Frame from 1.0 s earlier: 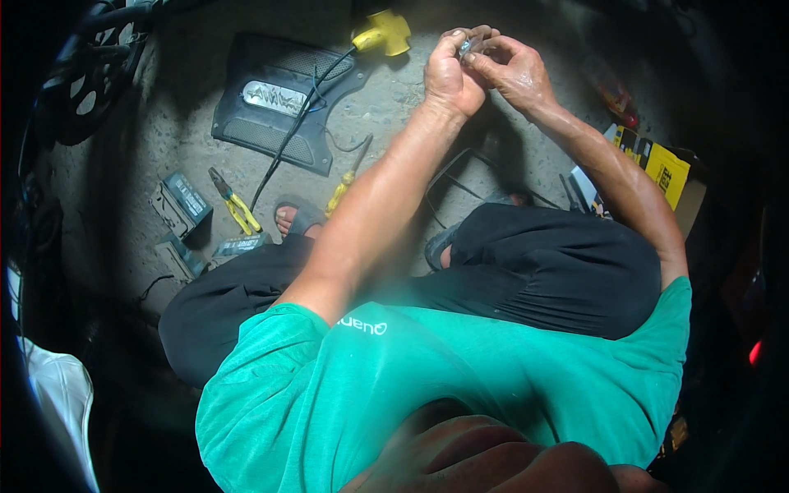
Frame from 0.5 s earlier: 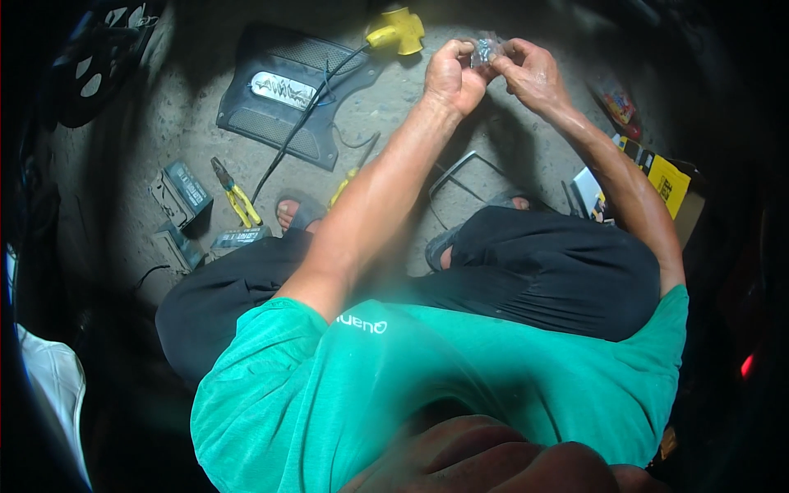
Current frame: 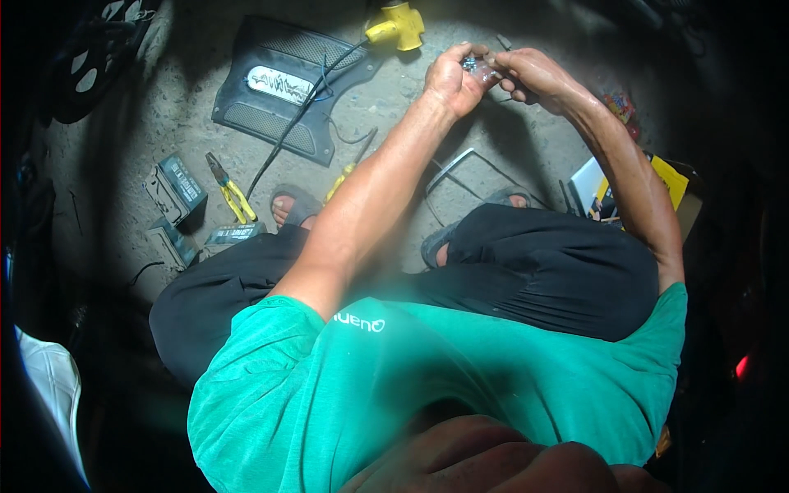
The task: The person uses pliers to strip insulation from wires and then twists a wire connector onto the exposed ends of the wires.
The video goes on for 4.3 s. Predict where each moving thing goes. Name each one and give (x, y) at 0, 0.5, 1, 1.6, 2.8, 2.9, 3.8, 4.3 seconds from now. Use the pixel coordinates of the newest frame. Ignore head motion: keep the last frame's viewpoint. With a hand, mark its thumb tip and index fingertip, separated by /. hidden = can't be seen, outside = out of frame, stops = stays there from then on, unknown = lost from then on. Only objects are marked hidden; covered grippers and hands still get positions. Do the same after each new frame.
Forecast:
small clear plastic bag: (483, 71) (493, 76) (510, 65) stops
small silver metal fasteners: (470, 63) (463, 53) (458, 44) hidden hidden hidden (471, 13) (469, 9)
small dark wire loop: hidden hidden hidden hidden (491, 23) (490, 26) (481, 16) (477, 11)
left hand: (464, 42)/(480, 49) (454, 38)/(460, 35) (462, 43)/(463, 40) (456, 48)/(454, 38) (472, 19)/(472, 11) (484, 22)/(483, 11) (466, 11)/(467, 6) (463, 5)/(465, 1)
right hand: (496, 56)/(497, 78) (502, 69)/(512, 72) outside outside (491, 39)/(485, 31) (490, 43)/(488, 40) (482, 34)/(474, 26) (480, 32)/(474, 19)

